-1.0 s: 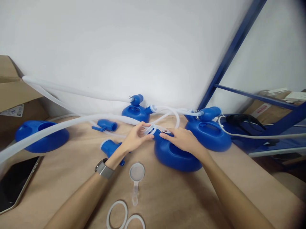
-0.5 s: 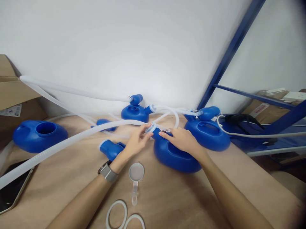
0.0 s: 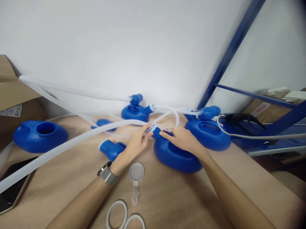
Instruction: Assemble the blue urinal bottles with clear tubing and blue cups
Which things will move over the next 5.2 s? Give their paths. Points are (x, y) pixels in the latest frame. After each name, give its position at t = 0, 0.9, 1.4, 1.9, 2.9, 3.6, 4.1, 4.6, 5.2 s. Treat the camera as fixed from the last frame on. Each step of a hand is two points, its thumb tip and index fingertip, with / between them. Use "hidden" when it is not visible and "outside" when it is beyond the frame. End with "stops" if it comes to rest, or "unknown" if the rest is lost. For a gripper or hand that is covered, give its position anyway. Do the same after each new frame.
translucent corrugated tube with cap: (55, 151) (56, 146) (59, 161) (57, 164) (59, 155) (59, 149) (60, 148) (60, 148) (58, 136)
left hand: (151, 132)/(153, 124) (158, 134)/(156, 120) (158, 134)/(157, 121) (158, 134)/(157, 122) (159, 135)/(157, 125) (160, 133)/(156, 126) (163, 135)/(156, 125) (161, 133)/(156, 125) (160, 133)/(159, 126)
right hand: (160, 131)/(168, 139) (167, 128)/(166, 136) (167, 132)/(164, 133) (169, 125)/(171, 139) (163, 133)/(160, 136) (164, 137)/(159, 135) (164, 136)/(158, 135) (164, 137)/(159, 138) (163, 135)/(159, 139)

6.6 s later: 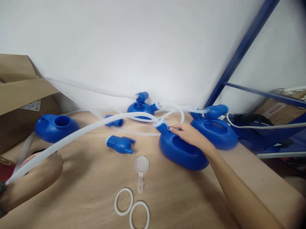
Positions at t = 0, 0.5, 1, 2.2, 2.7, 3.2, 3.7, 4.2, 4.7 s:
blue urinal bottle: (183, 151) (183, 150) (183, 150) (182, 150) (182, 149) (181, 149) (177, 143) stops
translucent corrugated tube with cap: hidden hidden (56, 51) (42, 161) stops
blue cup with handle: (114, 122) (114, 122) (114, 122) (115, 118) (120, 117) (129, 130) (119, 137) (119, 137) (122, 138)
white plastic ring: (140, 216) (140, 216) (140, 216) (140, 216) (140, 216) (140, 216) (140, 216) (137, 199) (135, 172)
right hand: (169, 127)/(167, 129) (170, 127)/(167, 129) (170, 126)/(168, 128) (170, 125)/(170, 131) (171, 125)/(169, 127) (170, 125)/(169, 127) (152, 151)/(149, 147) (130, 204)/(129, 195) (135, 183)/(136, 183)

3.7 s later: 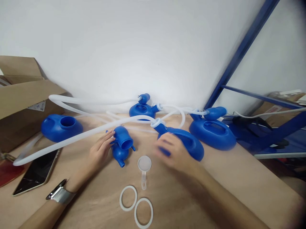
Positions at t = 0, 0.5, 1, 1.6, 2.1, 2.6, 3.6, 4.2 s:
blue cup with handle: (122, 137) (122, 138) (125, 138) (131, 130) (131, 131) (131, 132) (129, 136) (127, 136)
white plastic ring: (143, 212) (140, 197) (138, 170) (137, 129) (136, 131) stops
left hand: (112, 143)/(117, 138) (111, 143)/(114, 135) (114, 143)/(116, 138) (122, 134)/(121, 131) (122, 134)/(122, 133) (123, 136)/(122, 133) (124, 141)/(123, 137) (123, 143)/(122, 134)
right hand: (156, 150)/(153, 147) (135, 200)/(134, 192) (140, 180)/(141, 180) (134, 134)/(135, 125) (133, 137)/(133, 125) (134, 138)/(135, 126) (134, 141)/(134, 126) (132, 142)/(135, 125)

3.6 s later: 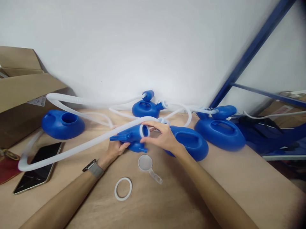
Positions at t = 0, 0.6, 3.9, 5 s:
translucent corrugated tube with cap: (55, 158) (55, 158) (34, 175) (58, 94)
blue cup with handle: (133, 134) (131, 134) (121, 116) (110, 163)
white plastic ring: (144, 131) (143, 131) (133, 115) (118, 169)
left hand: (128, 140)/(126, 135) (126, 142)/(125, 132) (115, 122)/(110, 112) (100, 150)/(104, 135)
right hand: (140, 140)/(139, 124) (137, 141)/(140, 123) (131, 72)/(124, 66) (137, 125)/(134, 124)

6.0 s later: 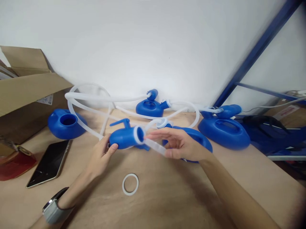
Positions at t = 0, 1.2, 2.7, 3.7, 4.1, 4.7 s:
blue cup with handle: (126, 137) (127, 135) (127, 144) (127, 146) (126, 147) (124, 149)
white plastic ring: (139, 135) (142, 133) (142, 141) (143, 144) (142, 144) (142, 146)
clear round lid with strap: (154, 146) (148, 137) (147, 141) (147, 143) (145, 143) (145, 145)
left hand: (116, 142)/(118, 140) (119, 145)/(114, 135) (124, 153)/(112, 133) (125, 156)/(112, 135) (125, 157)/(111, 134) (123, 159)/(110, 135)
right hand: (161, 155)/(148, 135) (148, 138)/(149, 129) (160, 136)/(138, 113) (157, 129)/(135, 116) (151, 138)/(136, 114) (125, 160)/(135, 114)

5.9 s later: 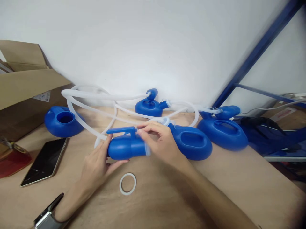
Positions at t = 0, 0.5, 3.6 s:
blue urinal bottle: (190, 142) (190, 142) (175, 155)
blue cup with handle: (128, 147) (130, 149) (170, 117)
left hand: (125, 158)/(112, 132) (125, 160)/(113, 136) (163, 119)/(165, 130)
right hand: (139, 131)/(138, 136) (137, 136)/(136, 130) (177, 153)/(188, 144)

